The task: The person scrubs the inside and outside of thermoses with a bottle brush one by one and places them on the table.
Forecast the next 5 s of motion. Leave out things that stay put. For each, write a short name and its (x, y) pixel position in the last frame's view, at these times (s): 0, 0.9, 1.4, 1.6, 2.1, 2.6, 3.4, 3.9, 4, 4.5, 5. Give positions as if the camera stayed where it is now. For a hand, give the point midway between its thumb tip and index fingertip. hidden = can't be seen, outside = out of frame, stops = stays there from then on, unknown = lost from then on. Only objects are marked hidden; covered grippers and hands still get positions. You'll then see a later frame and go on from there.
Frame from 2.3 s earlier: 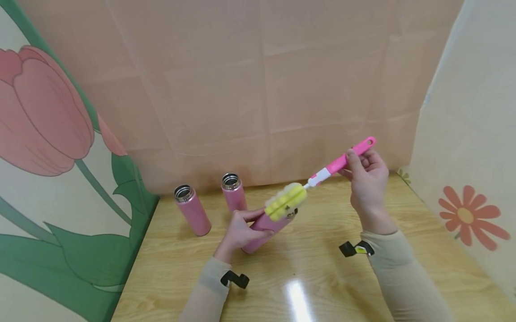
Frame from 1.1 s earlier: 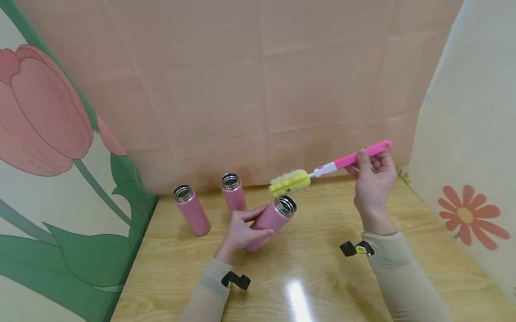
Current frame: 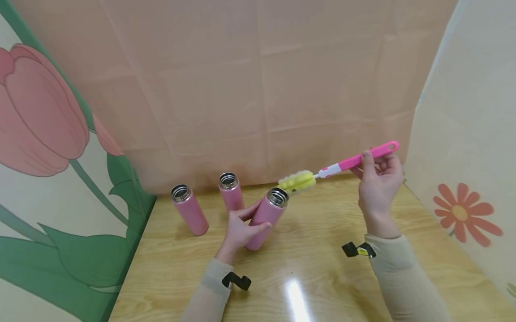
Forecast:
yellow sponge bottle brush with pink handle: (335, 168) (340, 173) (338, 175) (337, 174) (318, 181) (313, 185) (313, 193) (311, 201) (311, 204) (309, 217) (310, 224)
left hand: (275, 211) (273, 207) (273, 206) (272, 205) (271, 201) (270, 200) (271, 199) (269, 197) stops
right hand: (377, 150) (379, 152) (380, 151) (381, 154) (362, 172) (354, 181) (353, 186) (350, 191) (349, 192) (344, 198) (342, 202)

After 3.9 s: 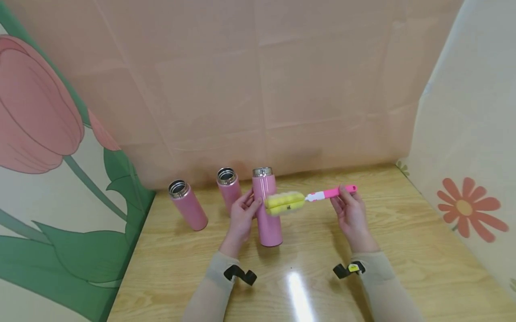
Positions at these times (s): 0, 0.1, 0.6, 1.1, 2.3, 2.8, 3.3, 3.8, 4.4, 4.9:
yellow sponge bottle brush with pink handle: (311, 197) (311, 200) (310, 213) (310, 220) (307, 191) (307, 189) (309, 187) (310, 187) (311, 193) (312, 201)
right hand: (351, 186) (350, 187) (345, 194) (343, 197) (347, 189) (347, 188) (351, 185) (352, 185) (352, 189) (352, 196)

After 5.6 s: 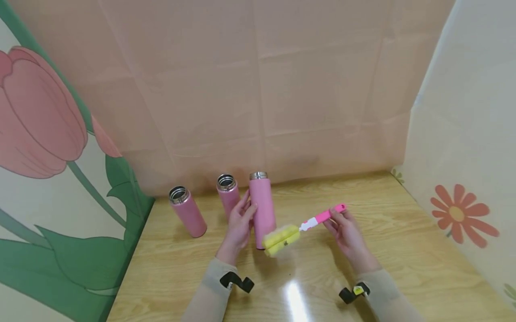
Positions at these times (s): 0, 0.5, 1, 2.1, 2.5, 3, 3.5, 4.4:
pink thermos: (263, 211) (266, 213) (269, 220) (268, 220) (269, 220) (270, 220) (265, 216) (264, 215)
yellow sponge bottle brush with pink handle: (306, 226) (308, 220) (308, 207) (305, 200) (306, 196) (309, 197) (308, 208) (308, 227)
left hand: (263, 196) (266, 197) (272, 204) (272, 205) (272, 204) (273, 204) (267, 201) (266, 201)
right hand: (342, 209) (344, 209) (346, 206) (346, 200) (348, 197) (351, 198) (349, 203) (345, 210)

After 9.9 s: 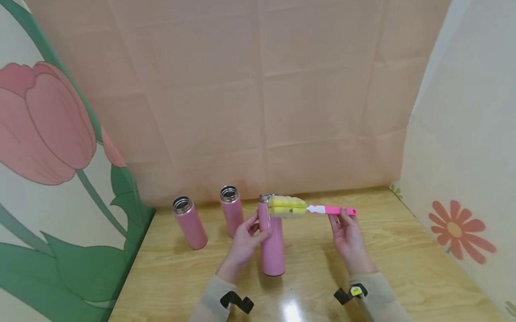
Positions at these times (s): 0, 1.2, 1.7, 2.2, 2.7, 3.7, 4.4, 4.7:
pink thermos: (272, 236) (266, 227) (268, 229) (272, 237) (271, 235) stops
yellow sponge bottle brush with pink handle: (312, 209) (309, 239) (309, 237) (308, 218) stops
left hand: (276, 218) (268, 210) (271, 212) (279, 221) (277, 220) (276, 216) (274, 215) (273, 214)
right hand: (354, 209) (344, 220) (344, 220) (346, 217) (346, 215) stops

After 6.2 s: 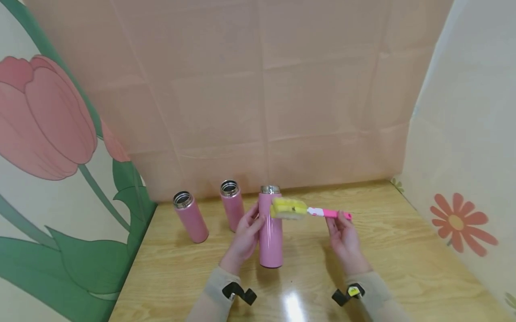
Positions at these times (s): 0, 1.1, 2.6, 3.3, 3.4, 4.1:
pink thermos: (271, 228) (269, 227) (266, 220) (262, 212) (262, 210) (268, 202)
yellow sponge bottle brush with pink handle: (311, 211) (309, 208) (309, 218) (313, 233) (314, 233) (313, 237)
left hand: (274, 207) (274, 209) (267, 202) (262, 196) (262, 195) (267, 188)
right hand: (350, 211) (351, 206) (348, 208) (350, 217) (351, 218) (353, 223)

